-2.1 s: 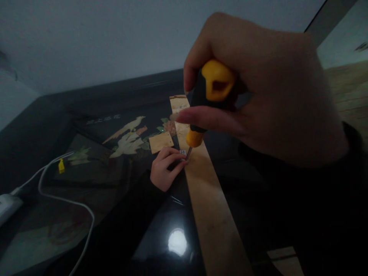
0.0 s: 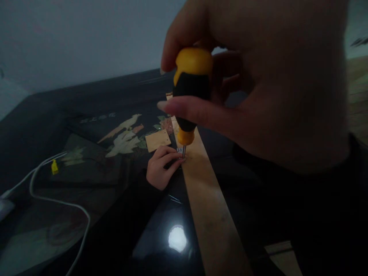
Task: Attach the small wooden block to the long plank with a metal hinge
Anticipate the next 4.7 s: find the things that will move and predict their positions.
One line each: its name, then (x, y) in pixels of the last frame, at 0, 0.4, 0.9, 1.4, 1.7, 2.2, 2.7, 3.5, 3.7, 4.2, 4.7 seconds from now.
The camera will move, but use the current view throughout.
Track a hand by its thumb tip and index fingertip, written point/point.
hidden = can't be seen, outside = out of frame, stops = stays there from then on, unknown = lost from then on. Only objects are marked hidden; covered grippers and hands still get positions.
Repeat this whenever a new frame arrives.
left hand: (182, 160)/(183, 157) (182, 159)/(183, 156) (182, 159)/(183, 157) (182, 159)/(183, 157) (182, 159)/(183, 157) (182, 160)/(182, 157) (181, 161)/(182, 158) (182, 161)/(182, 158) (182, 161)/(183, 158) (181, 163)/(178, 146) (182, 165)/(177, 146)

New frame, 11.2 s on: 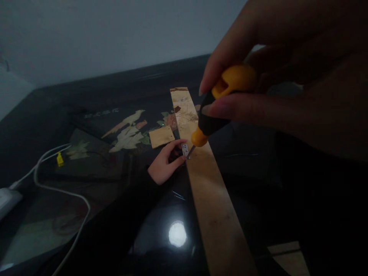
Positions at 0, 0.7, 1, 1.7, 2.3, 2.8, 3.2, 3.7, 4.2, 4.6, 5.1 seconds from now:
yellow and black screwdriver: (213, 114) (212, 114) (224, 101) (257, 128) (241, 130) (235, 133) (232, 136) (227, 139) stops
left hand: (185, 156)/(185, 142) (186, 158)/(185, 142) (185, 158)/(185, 142) (176, 151)/(175, 140) (178, 149)/(180, 146) (178, 149)/(180, 147) (178, 149)/(180, 147) (177, 147)/(179, 147) (172, 147)/(178, 146) (170, 147)/(173, 143) (163, 141)/(165, 136)

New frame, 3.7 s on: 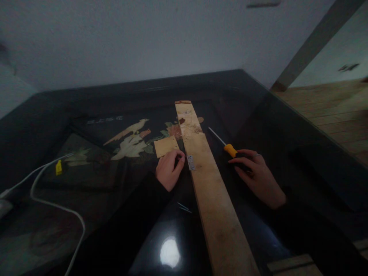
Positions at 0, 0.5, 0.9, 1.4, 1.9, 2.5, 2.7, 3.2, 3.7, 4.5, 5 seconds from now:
small wooden block: (167, 146) (167, 146) (167, 146) (167, 146) (167, 147) (171, 163) (175, 166) (178, 170) stops
left hand: (183, 158)/(185, 158) (179, 157)/(184, 157) (177, 157)/(180, 154) (171, 152)/(173, 147) (174, 153)/(168, 138) (176, 174)/(172, 151) (179, 178)/(178, 154) (182, 179)/(181, 155) (186, 183)/(181, 155) (184, 182)/(181, 153) (182, 178)/(183, 155)
right hand: (236, 167)/(230, 162) (217, 171)/(210, 160) (186, 174)/(183, 156) (187, 172)/(184, 158) (187, 173)/(185, 158) (187, 173)/(185, 158) (187, 173)/(185, 158) (187, 171)/(184, 157) (187, 172)/(183, 157) (186, 171)/(182, 155) (179, 203)/(181, 201)

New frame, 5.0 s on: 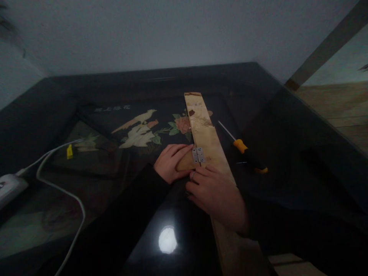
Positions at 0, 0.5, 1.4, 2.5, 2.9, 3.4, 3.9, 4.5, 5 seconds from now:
yellow and black screwdriver: (241, 146) (241, 146) (241, 146) (241, 146) (241, 146) (242, 146) (271, 112) (234, 76) (221, 90)
right hand: (189, 192)/(191, 190) (185, 185)/(186, 186) (191, 141)/(192, 138) (193, 147)/(192, 147) (214, 144)/(208, 138) (241, 161)/(242, 142) (276, 119)/(298, 92) (233, 73)/(249, 40) (221, 83)/(225, 52)

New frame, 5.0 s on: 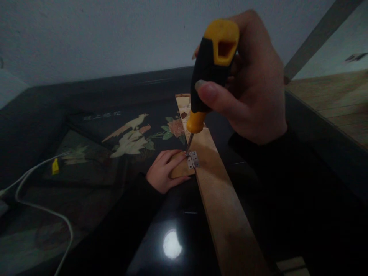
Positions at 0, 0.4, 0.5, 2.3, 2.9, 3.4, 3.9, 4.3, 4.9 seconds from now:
yellow and black screwdriver: (205, 92) (200, 96) (197, 98) hidden hidden (143, 110) (146, 112) (147, 114) (154, 109)
right hand: (199, 86)/(203, 49) (195, 96)/(194, 55) (195, 103)/(191, 52) unknown

